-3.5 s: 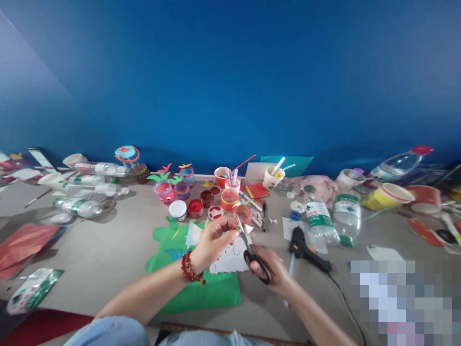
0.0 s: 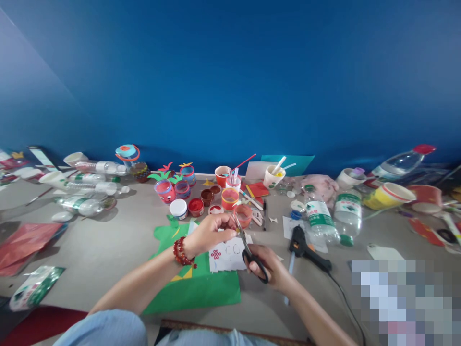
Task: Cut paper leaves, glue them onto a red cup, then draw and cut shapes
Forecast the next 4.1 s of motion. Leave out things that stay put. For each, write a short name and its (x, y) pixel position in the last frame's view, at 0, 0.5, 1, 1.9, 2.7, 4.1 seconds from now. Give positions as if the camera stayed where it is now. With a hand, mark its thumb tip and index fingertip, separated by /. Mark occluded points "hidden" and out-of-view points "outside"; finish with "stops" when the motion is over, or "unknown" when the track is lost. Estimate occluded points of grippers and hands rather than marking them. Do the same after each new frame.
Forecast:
black-handled scissors: (250, 254) (250, 254) (250, 254) (256, 253) (256, 254) (252, 226)
small white paper cutout: (238, 232) (238, 231) (237, 233) (231, 252) (231, 252) hidden
white paper strip: hidden hidden hidden (226, 230) (229, 229) (236, 230)
left hand: (234, 233)/(233, 235) (234, 233)/(233, 235) (234, 235)/(232, 235) (214, 238)/(215, 240) (218, 242)/(222, 241) (234, 229)/(232, 226)
right hand: (251, 266)/(251, 268) (251, 265)/(253, 267) (250, 267)/(256, 266) (246, 259)/(251, 264) (248, 263)/(252, 267) (240, 238)/(246, 233)

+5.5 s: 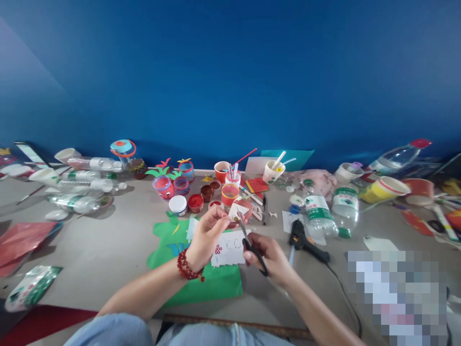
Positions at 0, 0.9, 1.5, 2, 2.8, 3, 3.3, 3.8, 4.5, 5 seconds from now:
white paper strip: (237, 211) (236, 210) (237, 210) (237, 210) (238, 212) (239, 212) (240, 212) (242, 216) stops
right hand: (243, 254)/(251, 256) (238, 247)/(247, 251) (239, 246)/(248, 252) (241, 246)/(248, 253) (244, 247)/(252, 257) (246, 249)/(256, 256) (247, 249)/(259, 256) (250, 255)/(264, 256) stops

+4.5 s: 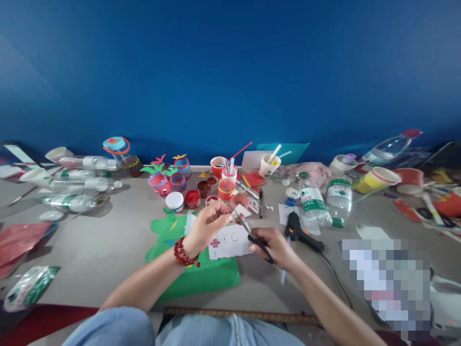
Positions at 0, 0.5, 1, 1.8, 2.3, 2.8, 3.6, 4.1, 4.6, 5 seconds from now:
right hand: (248, 247)/(263, 248) (245, 245)/(261, 248) (242, 242)/(257, 248) (240, 246)/(251, 249) (242, 247)/(253, 249) (244, 247)/(256, 249) stops

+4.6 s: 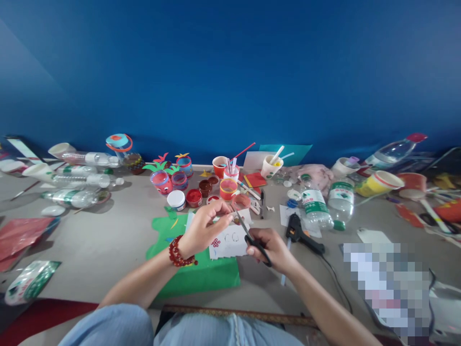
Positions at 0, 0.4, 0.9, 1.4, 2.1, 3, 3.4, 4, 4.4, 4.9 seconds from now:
black-handled scissors: (251, 238) (250, 238) (250, 236) (247, 237) (247, 237) (249, 236) (249, 236) (246, 237) (271, 248) (266, 221)
white paper strip: (241, 217) (240, 218) (240, 214) (237, 215) (236, 216) (235, 217) (235, 216) (233, 213) (230, 210) (240, 226)
left hand: (231, 215)/(229, 221) (230, 216)/(226, 222) (234, 210)/(232, 216) (232, 213)/(230, 219) (231, 215)/(229, 221) (231, 214)/(229, 220) (231, 214)/(229, 220) (230, 210)/(230, 217) (224, 205)/(228, 209) (238, 220)/(236, 227)
right hand: (247, 251)/(260, 251) (246, 250)/(259, 251) (246, 246)/(258, 250) (243, 248)/(255, 250) (246, 247)/(253, 250) (245, 247)/(257, 250) (245, 245)/(258, 248) (242, 249)/(253, 251) (264, 257)/(270, 258) (245, 228)/(252, 222)

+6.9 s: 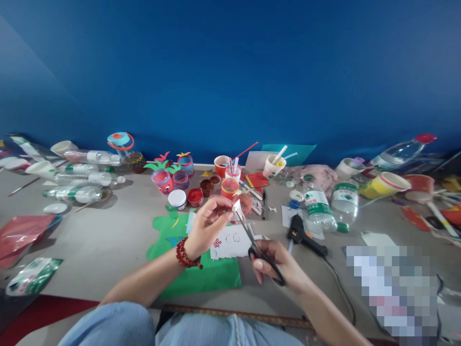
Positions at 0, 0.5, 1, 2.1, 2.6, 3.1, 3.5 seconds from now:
black-handled scissors: (256, 251) (255, 250) (252, 246) (247, 238) stops
left hand: (232, 213)/(231, 209) (235, 214)/(232, 212) (236, 214)/(233, 211) (239, 218)/(233, 217) stops
right hand: (253, 263)/(258, 266) (253, 262)/(255, 266) (249, 258)/(249, 260) (244, 247)/(247, 254) stops

